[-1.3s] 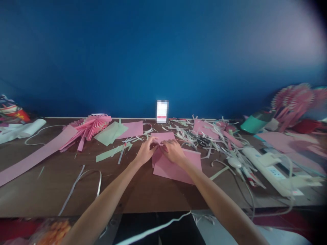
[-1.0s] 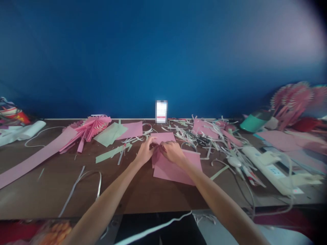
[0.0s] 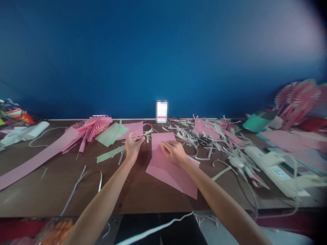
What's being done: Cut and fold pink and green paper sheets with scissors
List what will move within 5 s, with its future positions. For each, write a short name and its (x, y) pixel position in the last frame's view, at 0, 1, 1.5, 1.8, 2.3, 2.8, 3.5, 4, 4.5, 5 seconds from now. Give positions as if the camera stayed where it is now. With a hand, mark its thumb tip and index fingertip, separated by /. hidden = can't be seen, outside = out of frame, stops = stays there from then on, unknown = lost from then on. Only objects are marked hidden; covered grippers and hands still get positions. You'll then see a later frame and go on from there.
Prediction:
pink paper sheet with white taped edge: (173, 169) (174, 170) (173, 170) (173, 170) (171, 171) (153, 149) (148, 163) (141, 170) (141, 172) (139, 178)
right hand: (164, 147)/(161, 145) (164, 148)/(161, 147) (163, 148)/(160, 147) (163, 148)/(160, 147) (161, 149)/(157, 137) (172, 139)/(170, 134) (163, 144)/(163, 143) (161, 148)/(160, 148) (161, 151)/(160, 152) (164, 148)/(163, 149)

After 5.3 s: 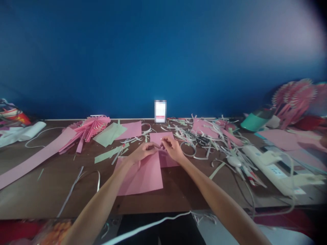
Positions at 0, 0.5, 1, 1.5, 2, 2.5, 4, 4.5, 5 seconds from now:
pink paper sheet with white taped edge: (141, 173) (138, 165) (138, 165) (137, 166) (137, 166) (137, 166) (157, 159) (162, 156) (165, 166)
left hand: (158, 150)/(161, 149) (151, 142)/(154, 140) (150, 142)/(153, 141) (150, 144)/(153, 143) (149, 144)/(152, 144) (149, 144)/(151, 143) (137, 141)/(138, 141) (144, 143)/(145, 139) (151, 146)/(146, 147)
right hand: (164, 142)/(162, 142) (165, 142)/(168, 147) (168, 139)/(169, 144) (167, 140)/(168, 141) (166, 141)/(170, 148) (168, 139)/(167, 142) (180, 146)/(179, 144) (182, 137)/(181, 137) (181, 137)/(181, 134)

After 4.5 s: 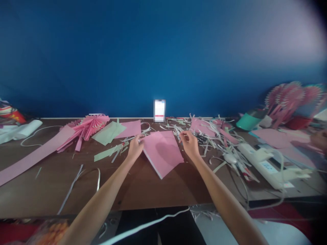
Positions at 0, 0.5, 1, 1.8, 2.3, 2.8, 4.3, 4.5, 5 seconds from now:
pink paper sheet with white taped edge: (161, 153) (164, 163) (164, 159) (162, 156) (164, 157) (166, 160) stops
left hand: (144, 141)/(145, 137) (150, 143)/(146, 144) (148, 143)/(150, 140) (148, 141)/(144, 147) (149, 148)/(152, 139) (156, 143)/(154, 140) (147, 142)/(145, 145) stops
right hand: (181, 135)/(180, 135) (180, 135)/(180, 132) (180, 135)/(180, 134) (176, 140)/(170, 136) (185, 133)/(184, 128) (171, 143)/(168, 141) (190, 146)/(184, 146) (190, 145)/(184, 146) (191, 147)/(187, 148)

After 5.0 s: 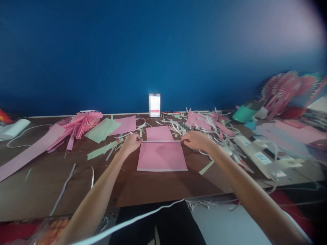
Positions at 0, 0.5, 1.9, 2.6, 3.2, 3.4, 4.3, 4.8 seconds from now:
pink paper sheet with white taped edge: (162, 156) (162, 156) (162, 156) (163, 156) (169, 152) (165, 159) (147, 163) (145, 163)
white tape strip: (161, 142) (161, 141) (161, 142) (161, 141) (165, 138) (156, 143) (140, 146) (139, 147)
left hand: (142, 139)/(140, 142) (142, 140)/(140, 143) (142, 141)/(140, 140) (170, 153)/(172, 144) (180, 142)/(181, 135) (177, 136)/(178, 137) (164, 141)/(164, 143) (162, 143)/(164, 145)
right hand: (187, 141)/(183, 142) (187, 142)/(184, 144) (185, 144)/(183, 145) (187, 142)/(181, 144) (188, 135)/(183, 135) (187, 135)/(181, 132) (169, 139)/(165, 139) (165, 143)/(164, 141)

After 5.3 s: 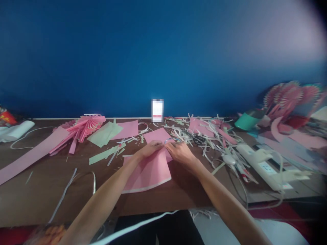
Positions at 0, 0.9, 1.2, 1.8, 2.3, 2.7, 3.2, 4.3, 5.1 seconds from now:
pink paper sheet with white taped edge: (146, 169) (147, 170) (148, 170) (159, 159) (171, 160) (178, 164) (180, 162) (181, 166) (183, 163)
white tape strip: (143, 152) (142, 153) (143, 153) (157, 143) (171, 145) (178, 148) (180, 145) (182, 150) (187, 149)
left hand: (165, 144)/(161, 150) (163, 145)/(164, 149) (166, 148)/(166, 143) (153, 145)/(152, 145) (155, 144)/(155, 146) (158, 147)/(161, 146) (158, 145)/(160, 146) (158, 149)/(156, 152) (146, 137)/(145, 142)
right hand: (169, 148)/(167, 149) (174, 144)/(172, 138) (176, 142)/(173, 140) (176, 141)/(174, 139) (169, 143)/(167, 137) (165, 147)/(166, 150) (164, 147)/(164, 147) (165, 152)/(161, 151) (170, 145)/(168, 147)

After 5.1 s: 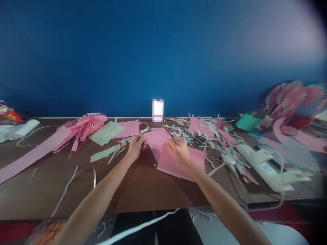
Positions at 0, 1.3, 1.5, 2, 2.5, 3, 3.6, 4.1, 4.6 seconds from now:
pink paper sheet with white taped edge: (182, 162) (182, 163) (182, 162) (181, 163) (180, 162) (180, 162) (181, 163) (180, 163) (172, 166)
white tape strip: (186, 148) (187, 149) (186, 148) (186, 148) (185, 147) (185, 148) (185, 149) (185, 147) (174, 149)
left hand: (146, 135)/(145, 141) (144, 135)/(142, 132) (142, 134)/(142, 142) (149, 138)/(150, 136) (147, 136)/(150, 139) (149, 139)/(145, 131) (150, 141)/(142, 127) (158, 145)/(161, 142) (156, 143)/(157, 146)
right hand: (170, 144)/(167, 146) (168, 144)/(166, 146) (169, 144)/(167, 146) (167, 144)/(165, 144) (167, 144)/(164, 142) (166, 145)/(163, 144) (166, 146)/(163, 146) (166, 145)/(163, 138) (167, 147)/(162, 138)

